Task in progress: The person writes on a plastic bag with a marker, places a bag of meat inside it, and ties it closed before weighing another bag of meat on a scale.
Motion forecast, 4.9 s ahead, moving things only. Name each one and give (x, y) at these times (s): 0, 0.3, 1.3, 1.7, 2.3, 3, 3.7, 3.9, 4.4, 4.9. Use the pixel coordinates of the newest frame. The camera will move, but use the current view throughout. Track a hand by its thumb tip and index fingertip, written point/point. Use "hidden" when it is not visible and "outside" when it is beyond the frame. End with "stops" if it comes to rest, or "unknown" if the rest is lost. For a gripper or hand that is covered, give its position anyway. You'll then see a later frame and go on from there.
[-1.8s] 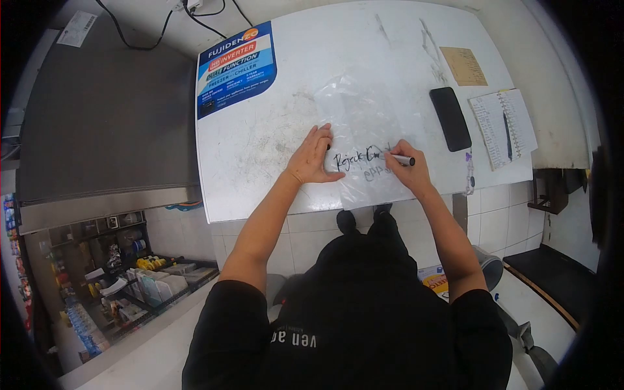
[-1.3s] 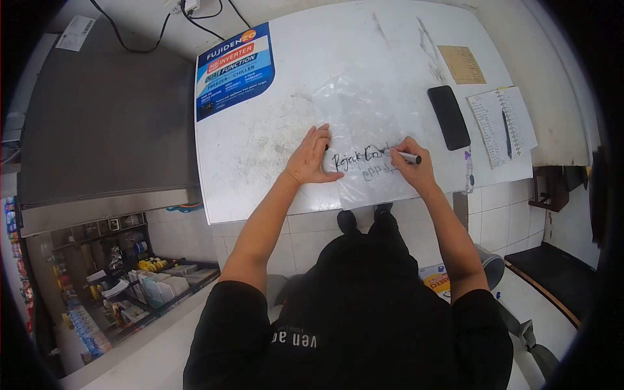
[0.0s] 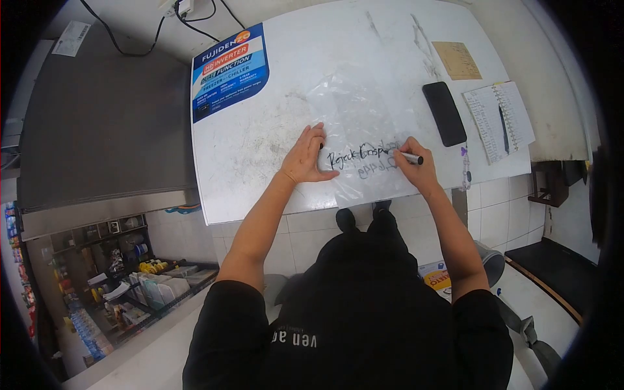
black marker: (410, 157) (412, 157) (422, 155) (424, 154) (433, 153) (423, 161) (383, 180) (383, 180) (381, 181) (388, 185)
right hand: (396, 150)/(405, 150) (398, 149)/(407, 151) (406, 148)/(415, 150) (411, 146)/(418, 149) (418, 143)/(425, 147) (406, 151)/(413, 154) (370, 174)/(380, 171) (372, 174)/(381, 171) (370, 177)/(380, 173) (375, 179)/(384, 177)

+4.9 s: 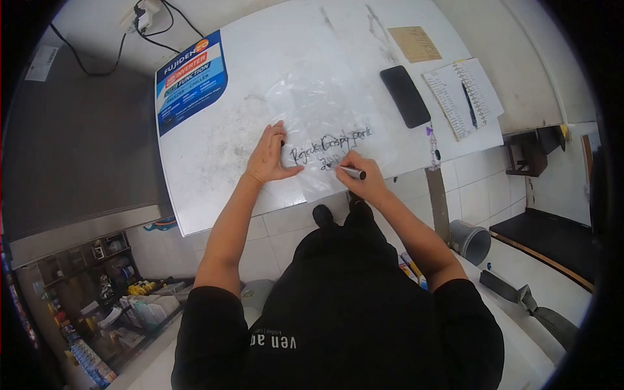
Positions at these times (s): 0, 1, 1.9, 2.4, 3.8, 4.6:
white plastic bag: (324, 135) (321, 133) hidden hidden (331, 89) (384, 54)
black marker: (352, 173) (364, 164) (372, 160) (379, 157) (368, 123) (407, 94)
black marker cap: (282, 143) (282, 143) hidden hidden (342, 123) (405, 79)
right hand: (337, 168)/(347, 165) (349, 157)/(360, 155) (356, 156)/(366, 156) (362, 152)/(372, 153) (368, 112)/(364, 116) (428, 94)/(426, 93)

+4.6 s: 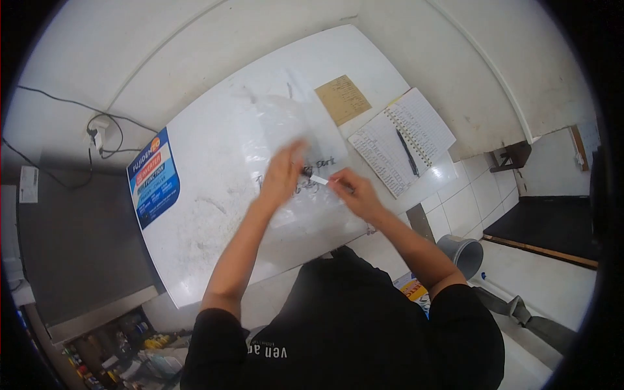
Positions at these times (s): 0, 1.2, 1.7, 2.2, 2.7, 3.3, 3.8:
white plastic bag: (285, 151) (336, 150) (506, 241) (554, 204) (534, 134) (499, 78) (456, 39)
black marker: (320, 180) hidden (365, 168) (365, 168) hidden hidden hidden
left hand: (300, 157)/(299, 141) (352, 185)/(353, 168) (512, 238)/(509, 228) (560, 202)/(555, 201) (536, 110)/(536, 111) (496, 78)/(490, 72) (444, 32)/(441, 29)
right hand: (332, 183)/(333, 180) (408, 188)/(411, 175) (517, 232)/(519, 229) (557, 206)/(556, 208) (539, 154)/(538, 155) (503, 63)/(500, 63) (467, 40)/(464, 32)

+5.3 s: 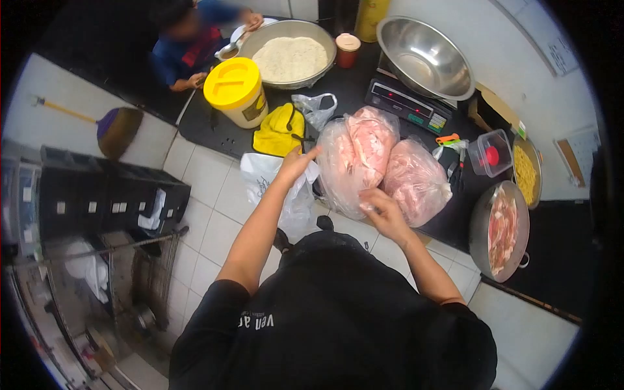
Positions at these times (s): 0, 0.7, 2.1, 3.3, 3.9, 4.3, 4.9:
white plastic bag: (278, 193) (262, 165) (297, 201) (313, 199) (279, 214) (283, 208) (301, 221)
clear bag of raw meat: (341, 175) (328, 173) (345, 170) (369, 176) (372, 173) (364, 175) (354, 174)
left hand: (301, 144)/(300, 144) (273, 192)/(272, 153) (323, 177)/(331, 147) (332, 180)/(340, 154) (282, 209)/(299, 188) (290, 243)/(302, 236) (351, 191)/(342, 160)
right hand: (360, 206)/(362, 204) (393, 180)/(386, 169) (337, 155)/(338, 131) (361, 127)/(361, 118) (362, 128)/(369, 106) (368, 129)/(380, 107) (344, 163)/(353, 128)

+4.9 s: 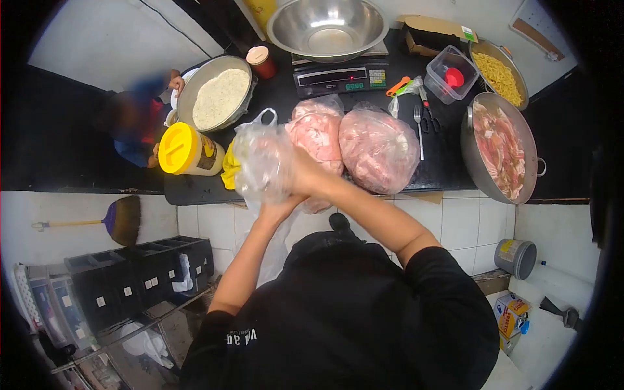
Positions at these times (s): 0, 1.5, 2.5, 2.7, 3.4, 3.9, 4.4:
white plastic bag: (273, 239) (223, 220) (260, 223) (278, 223) (286, 225) (262, 226) (264, 227)
clear bag of raw meat: (297, 177) (301, 180) (293, 172) (289, 172) (286, 169) stops
left hand: (305, 192)/(286, 168) (276, 193)/(275, 186) (274, 175)/(282, 174) (299, 187)/(304, 182) (290, 172)/(305, 166) (293, 185)/(296, 178) (282, 185)/(289, 176)
right hand: (266, 178)/(260, 144) (256, 199)/(269, 203) (304, 170)/(303, 159) (310, 183)/(306, 173) (295, 181)/(299, 175) (300, 179)/(304, 179) (294, 191)/(296, 171)

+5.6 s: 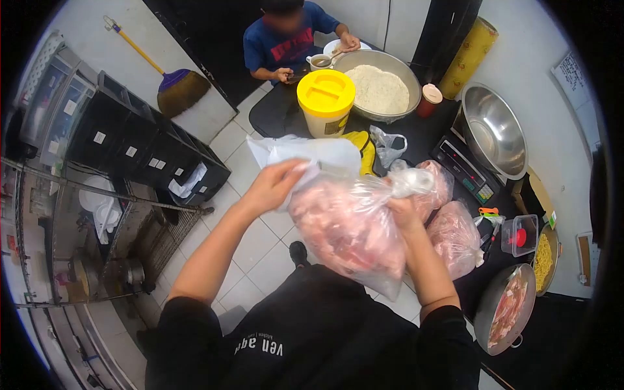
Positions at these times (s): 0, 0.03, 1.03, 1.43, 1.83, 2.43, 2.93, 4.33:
white plastic bag: (307, 158) (307, 158) (353, 157) (356, 161) (360, 149) (354, 161) (366, 156) (352, 158)
clear bag of raw meat: (351, 229) (349, 226) (375, 160) (360, 164) (361, 155) (354, 168) (365, 163) (349, 164)
left hand: (301, 167)/(306, 166) (297, 177)/(303, 174) (345, 169)/(346, 178) (326, 85)/(325, 84) (323, 76)/(323, 65) (365, 170)/(357, 126) (368, 170)/(368, 135) (381, 120)/(377, 121)
right hand: (378, 195)/(375, 175) (374, 193)/(369, 173) (373, 144)/(375, 150) (398, 194)/(406, 179) (420, 127)/(429, 121) (334, 132)/(345, 133) (352, 106)/(354, 105) (363, 154)/(388, 117)

